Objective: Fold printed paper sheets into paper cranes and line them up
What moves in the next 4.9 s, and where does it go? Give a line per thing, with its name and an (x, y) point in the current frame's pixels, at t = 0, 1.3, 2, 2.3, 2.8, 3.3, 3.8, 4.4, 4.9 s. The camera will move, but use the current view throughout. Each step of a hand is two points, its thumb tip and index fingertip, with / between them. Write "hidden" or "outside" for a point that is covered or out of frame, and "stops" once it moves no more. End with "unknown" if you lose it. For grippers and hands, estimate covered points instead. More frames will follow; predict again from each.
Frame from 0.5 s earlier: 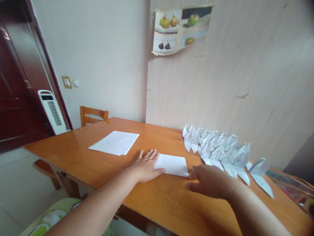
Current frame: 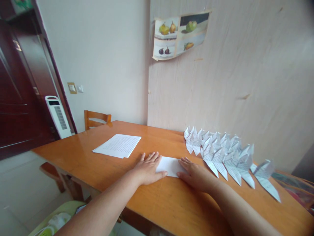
folded white printed paper sheet: (170, 167) (166, 167) (171, 167) (171, 166) (170, 165) (169, 165) (169, 167) (162, 163) (169, 169)
left hand: (169, 173)/(162, 157) (146, 170)/(149, 152) (159, 173)/(161, 164) (160, 173)/(161, 166) (160, 174)/(161, 163) (159, 166)/(161, 146) (157, 159)/(160, 157) (151, 151)/(151, 148) (153, 161)/(156, 161)
right hand: (179, 173)/(179, 161) (180, 176)/(180, 163) (184, 169)/(185, 164) (184, 170)/(185, 164) (182, 163)/(179, 156) (182, 167)/(178, 145) (185, 153)/(180, 150) (188, 171)/(177, 153) (188, 173)/(176, 168)

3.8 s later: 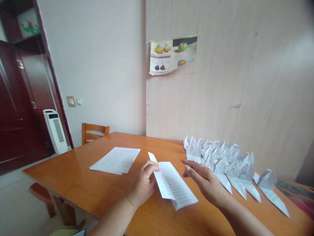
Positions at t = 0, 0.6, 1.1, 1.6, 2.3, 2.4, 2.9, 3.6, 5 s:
folded white printed paper sheet: (171, 184) (163, 179) (171, 185) (171, 180) (170, 171) (170, 172) (172, 174) (171, 177) (171, 177)
left hand: (158, 175)/(161, 172) (151, 165)/(151, 163) (154, 176)/(156, 176) (152, 175)/(154, 175) (152, 177)/(152, 167) (150, 176)/(149, 159) (169, 189)/(174, 177) (174, 199)/(174, 179) (175, 202)/(175, 180)
right hand: (186, 168)/(180, 163) (191, 186)/(178, 166) (191, 189)/(178, 184) (196, 184)/(183, 177) (187, 176)/(189, 177) (187, 176)/(187, 170) (186, 178)/(187, 163) (181, 188)/(177, 184) (182, 195)/(179, 188)

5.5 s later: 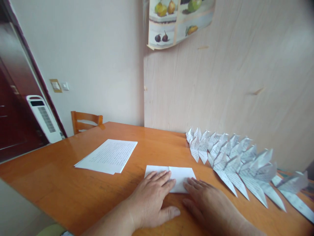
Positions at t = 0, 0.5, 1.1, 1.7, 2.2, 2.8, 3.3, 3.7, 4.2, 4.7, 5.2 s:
left hand: (180, 215)/(178, 182) (182, 216)/(177, 182) (180, 214)/(177, 182) (171, 187)/(176, 182) (168, 190)/(177, 182) (168, 189)/(177, 182) (168, 189)/(176, 181) (168, 189)/(176, 181) (169, 187)/(175, 175) (179, 186)/(177, 171) (174, 190)/(173, 170)
right hand: (189, 200)/(184, 190) (189, 200)/(183, 188) (189, 207)/(184, 186) outside/(188, 184) outside/(187, 185) outside/(175, 191) outside/(199, 195) (184, 179)/(183, 169) (178, 180)/(179, 166) stops

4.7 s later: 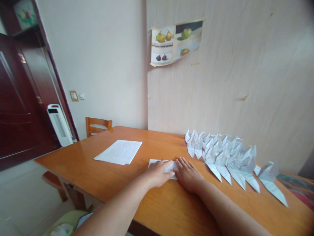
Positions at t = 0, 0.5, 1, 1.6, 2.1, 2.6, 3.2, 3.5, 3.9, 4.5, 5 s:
left hand: (175, 173)/(174, 163) (171, 176)/(171, 162) (161, 176)/(164, 163) (150, 178)/(154, 157) (143, 175)/(147, 157) (158, 172)/(163, 171) (163, 174)/(163, 172) (165, 177)/(163, 171) (167, 177)/(163, 171) (161, 176)/(162, 172) (152, 176)/(157, 171)

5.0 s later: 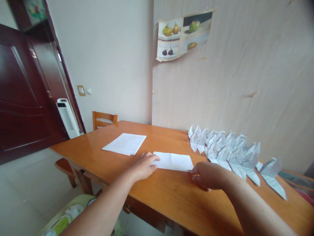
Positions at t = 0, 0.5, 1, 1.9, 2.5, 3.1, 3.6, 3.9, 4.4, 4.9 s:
folded white printed paper sheet: (172, 161) (172, 161) (172, 162) (172, 162) (176, 152) (172, 173) (178, 175) (179, 175) (176, 180) (174, 181)
left hand: (156, 166)/(160, 162) (160, 167)/(164, 163) (169, 177)/(169, 169) (166, 176)/(167, 167) (167, 151)/(168, 155) (169, 161)/(168, 162) (173, 171)/(175, 170) (173, 172)/(175, 170) (173, 172)/(174, 172) (170, 171)/(173, 166)
right hand: (199, 180)/(200, 188) (196, 180)/(197, 186) (197, 179)/(202, 187) (189, 171)/(182, 161) (189, 148)/(187, 143) (187, 155)/(189, 159) (185, 159)/(188, 164) (186, 159)/(186, 164) (181, 167)/(181, 171) (186, 180)/(177, 176)

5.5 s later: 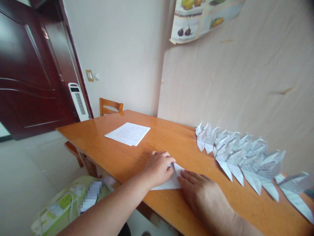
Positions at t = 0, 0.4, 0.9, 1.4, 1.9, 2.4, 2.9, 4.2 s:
left hand: (171, 168)/(176, 165) (171, 167)/(176, 165) (170, 167)/(176, 166) (170, 166)/(176, 165) (168, 165)/(174, 163) (170, 166)/(176, 165) (173, 167)/(176, 165) (178, 172)/(178, 166)

